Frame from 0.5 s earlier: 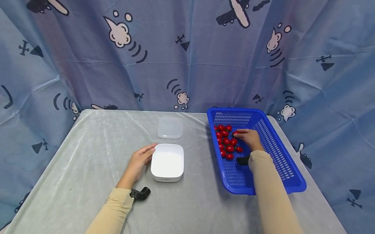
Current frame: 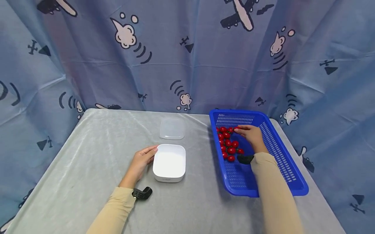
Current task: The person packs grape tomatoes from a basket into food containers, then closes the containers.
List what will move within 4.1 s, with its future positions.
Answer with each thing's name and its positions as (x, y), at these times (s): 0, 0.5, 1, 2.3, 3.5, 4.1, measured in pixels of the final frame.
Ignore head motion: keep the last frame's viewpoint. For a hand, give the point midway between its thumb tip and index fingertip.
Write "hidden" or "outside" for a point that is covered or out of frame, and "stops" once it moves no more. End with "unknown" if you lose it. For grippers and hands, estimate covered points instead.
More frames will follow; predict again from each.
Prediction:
red grape tomato: (237, 130) (235, 124) (229, 128) (203, 133) (168, 147) (163, 153)
right hand: (242, 127) (242, 122) (236, 125) (210, 130) (174, 145) (168, 150)

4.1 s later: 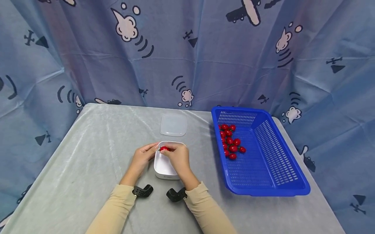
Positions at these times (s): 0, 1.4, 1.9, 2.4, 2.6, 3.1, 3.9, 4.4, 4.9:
right hand: (169, 148) (169, 152) (171, 149) (187, 141) (204, 134) (239, 126) (251, 127) (250, 130) (248, 132)

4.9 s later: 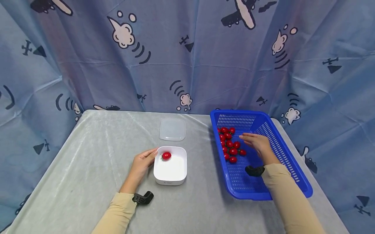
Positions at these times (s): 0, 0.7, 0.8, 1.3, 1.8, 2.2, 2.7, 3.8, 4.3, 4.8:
red grape tomato: (237, 145) (237, 145) (237, 145) (237, 145) (236, 145) (236, 140) (236, 134) (215, 137) (202, 138) (190, 142)
right hand: (248, 134) (247, 138) (247, 138) (244, 141) (242, 142) (244, 136) (243, 130) (222, 133) (209, 134) (199, 137)

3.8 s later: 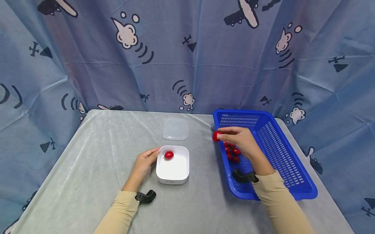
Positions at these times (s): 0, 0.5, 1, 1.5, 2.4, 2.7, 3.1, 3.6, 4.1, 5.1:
red grape tomato: (217, 136) (204, 137) (192, 141) (179, 147) (165, 156) (163, 158) (163, 160) stops
right hand: (225, 132) (211, 134) (201, 137) (188, 143) (171, 152) (170, 154) (169, 156) (169, 159) (170, 161) (173, 151)

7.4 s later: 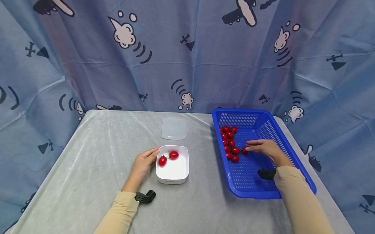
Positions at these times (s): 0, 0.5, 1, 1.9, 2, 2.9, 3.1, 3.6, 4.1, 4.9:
red grape tomato: (245, 151) (245, 151) (245, 142) (219, 129) (215, 129) (181, 137) (176, 141) (170, 149) (167, 152) (164, 155)
right hand: (252, 144) (249, 149) (250, 140) (225, 127) (222, 127) (188, 135) (182, 139) (176, 148) (173, 150) (169, 153)

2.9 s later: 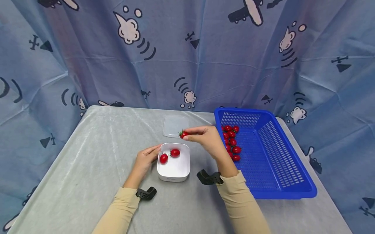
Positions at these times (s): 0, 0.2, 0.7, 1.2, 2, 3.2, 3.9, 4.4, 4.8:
red grape tomato: (184, 135) (178, 139) (173, 147) (169, 150) (165, 153) (169, 156) stops
right hand: (191, 134) (185, 138) (178, 146) (175, 149) (171, 151) (228, 120) (249, 119) (247, 123) (247, 123)

